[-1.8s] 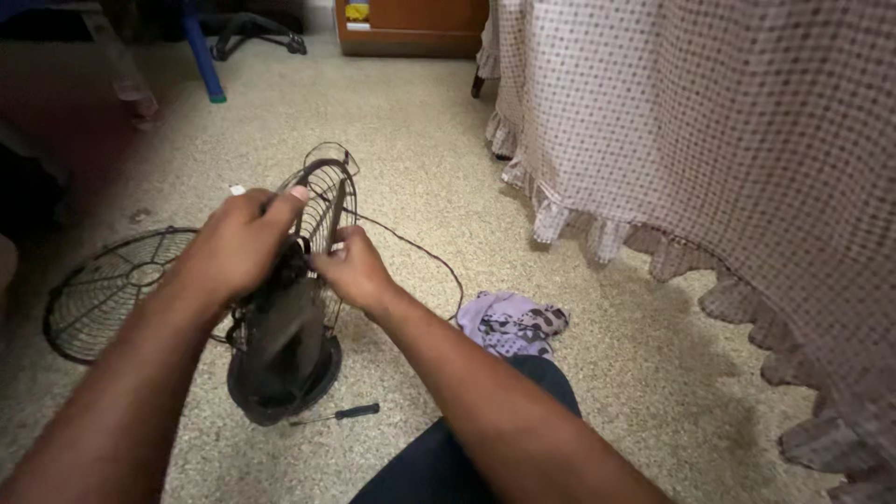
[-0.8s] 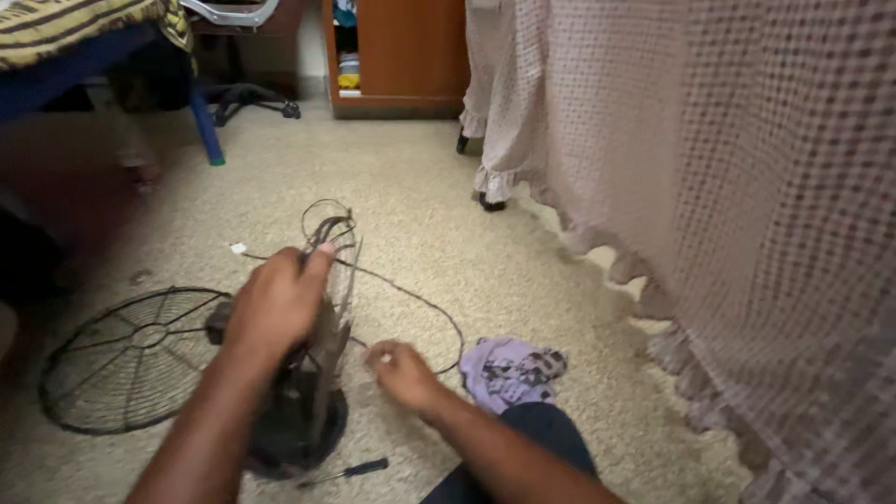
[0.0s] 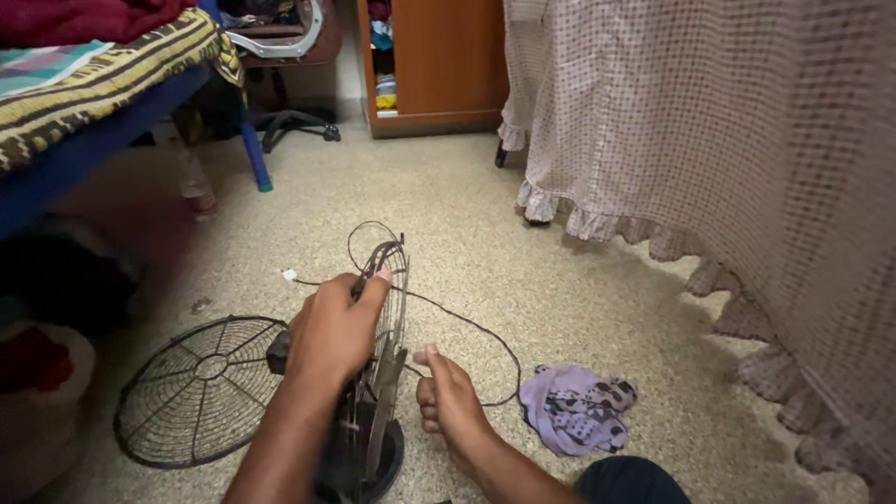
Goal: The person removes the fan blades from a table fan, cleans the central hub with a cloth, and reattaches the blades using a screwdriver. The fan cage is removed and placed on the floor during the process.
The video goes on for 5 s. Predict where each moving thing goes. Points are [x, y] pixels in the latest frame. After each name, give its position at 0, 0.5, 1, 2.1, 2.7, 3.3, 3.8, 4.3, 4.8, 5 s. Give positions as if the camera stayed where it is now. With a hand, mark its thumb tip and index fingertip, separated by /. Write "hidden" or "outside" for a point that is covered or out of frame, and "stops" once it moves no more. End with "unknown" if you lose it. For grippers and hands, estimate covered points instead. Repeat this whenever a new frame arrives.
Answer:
dusty metal fan blades: [389, 381] [363, 381] [365, 372] [355, 396] [365, 382] [370, 385] [370, 392] [367, 385] [363, 379] [360, 381]
left hand: [385, 274]/[366, 296] [371, 280]/[368, 303] [369, 294]/[353, 308] [366, 297]/[348, 309] [370, 297]/[351, 311] [376, 297]/[356, 310] [371, 301]/[362, 311] [366, 301]/[354, 309] stops
right hand: [436, 352]/[415, 363] [376, 431]/[394, 436] [386, 384]/[388, 361] [420, 369]/[400, 375] [420, 358]/[400, 360] [387, 386]/[384, 355] [388, 477]/[399, 469] [413, 383]/[404, 400] [408, 349]/[385, 371] [387, 347]/[393, 376]

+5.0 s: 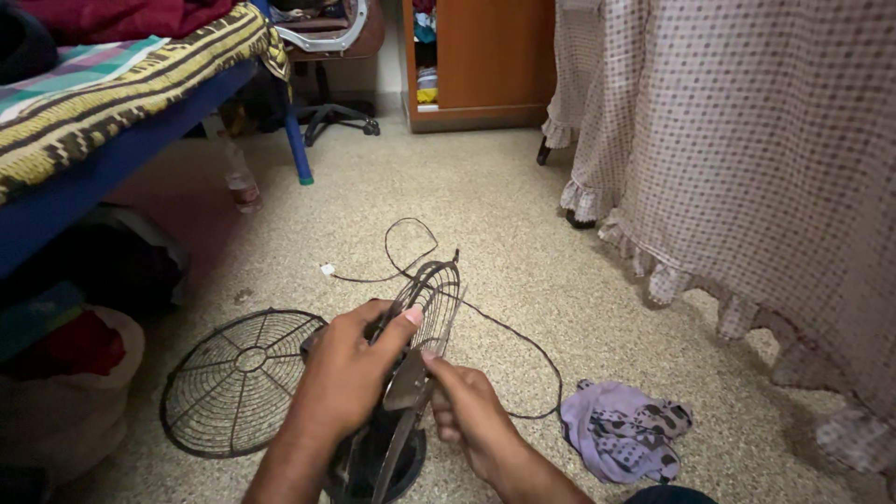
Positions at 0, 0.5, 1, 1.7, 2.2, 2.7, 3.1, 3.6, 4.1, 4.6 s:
right hand: [431, 355]/[437, 386] [413, 435]/[411, 387] [471, 404]/[467, 406] [446, 494]/[438, 472] [483, 439]/[470, 453] [481, 432]/[465, 440] [462, 381]/[437, 380] outside/[465, 468] [441, 384]/[451, 336] [495, 446]/[492, 406]

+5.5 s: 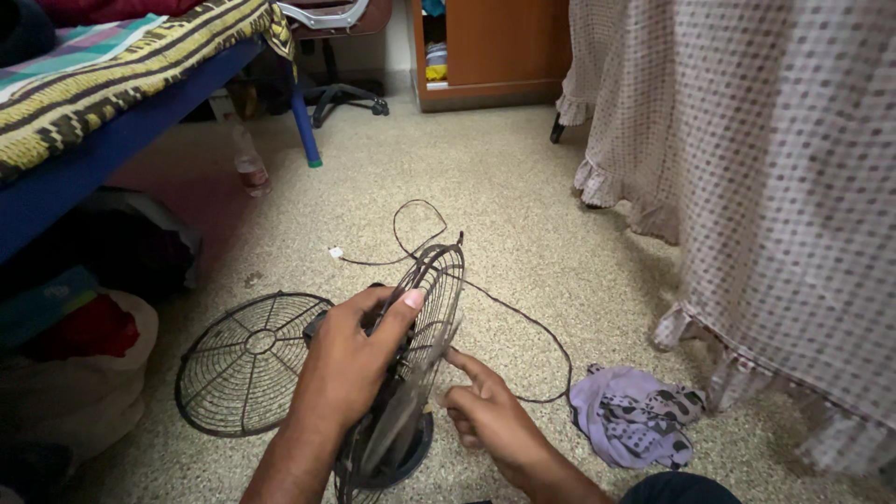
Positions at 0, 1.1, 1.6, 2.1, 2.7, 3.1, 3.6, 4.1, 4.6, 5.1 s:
dusty metal fan blades: [413, 389] [417, 413] [425, 383] [426, 433] [388, 435] [382, 443] [411, 435] [511, 403] [549, 422] [558, 440]
left hand: [416, 294]/[402, 297] [416, 297]/[409, 305] [414, 296]/[408, 302] [415, 294]/[406, 294] [417, 295]/[399, 294] [410, 294]/[392, 297] [309, 389]/[315, 370] [467, 445]/[461, 422] [520, 455]/[502, 411] [475, 466]/[443, 443]
right hand: [445, 397]/[444, 356] [455, 421]/[456, 396] [475, 385]/[448, 419] [471, 384]/[420, 433] [404, 438]/[405, 402] [395, 438]/[411, 414] [430, 410]/[424, 428] [519, 371]/[482, 394] [552, 370]/[490, 394] [635, 436]/[554, 373]

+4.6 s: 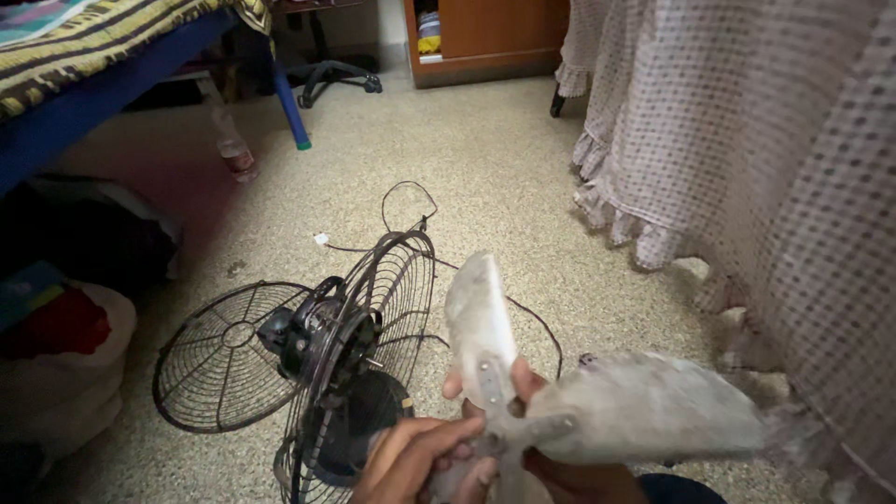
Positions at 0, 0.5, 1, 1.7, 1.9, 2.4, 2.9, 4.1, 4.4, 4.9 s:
dusty metal fan blades: [504, 434] [521, 451] [472, 450] [475, 433] [476, 428] [479, 425] [476, 427] [478, 409] [479, 415] [488, 429]
left hand: [488, 459]/[469, 412] [449, 466]/[416, 441] [463, 466]/[485, 418] [470, 451]/[467, 453] [472, 450]/[465, 448] [471, 444]/[467, 443] [468, 449]/[464, 444] [476, 434]/[471, 430] [477, 434]/[472, 434] [479, 449]/[476, 448]
right hand: [523, 368]/[457, 393] [604, 447]/[522, 372] [515, 451]/[467, 390] [589, 368]/[578, 361] [598, 356]/[570, 341] [556, 394]/[552, 379] [515, 419]/[506, 408] [527, 381]/[513, 374] [544, 382]/[532, 375] [540, 375]/[532, 370]

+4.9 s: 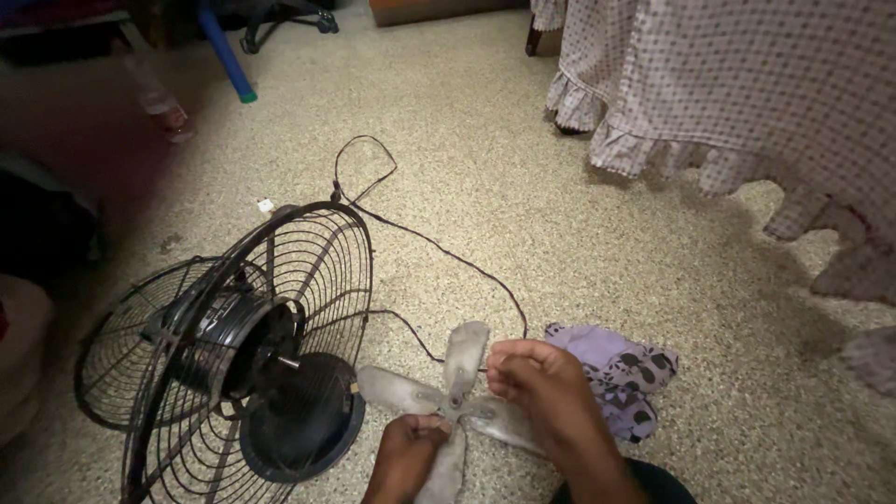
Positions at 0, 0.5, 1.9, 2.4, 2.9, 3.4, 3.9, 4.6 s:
left hand: [443, 431]/[442, 428] [430, 422]/[417, 417] [434, 389]/[439, 383] [444, 382]/[451, 381] [449, 388]/[450, 367] [432, 375]/[435, 372] [421, 385]/[430, 382] [421, 381]/[430, 388]
right hand: [502, 359]/[494, 353] [490, 388]/[482, 384] [464, 377]/[452, 367] [455, 383]/[450, 376] [454, 381]/[455, 373] [443, 379]/[438, 371] [446, 381]/[433, 379] [436, 378]/[429, 381]

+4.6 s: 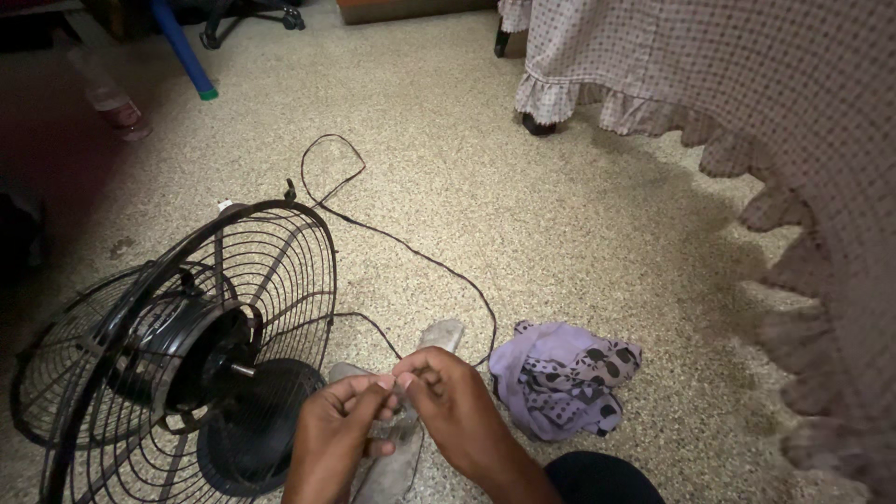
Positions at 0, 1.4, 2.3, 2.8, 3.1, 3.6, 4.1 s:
dusty metal fan blades: [406, 417] [406, 417] [433, 352] [441, 345] [448, 350] [464, 343] [481, 341]
left hand: [386, 383]/[396, 390] [388, 412]/[385, 437] [409, 391]/[398, 370] [429, 393]/[422, 367] [440, 403]/[431, 363] [469, 401]/[459, 370] [474, 400]/[464, 371]
right hand: [399, 379]/[393, 382] [450, 353]/[449, 346] [466, 348]/[462, 338] [486, 408]/[482, 383] [501, 404]/[493, 375] [498, 383]/[495, 356] [499, 385]/[492, 359]

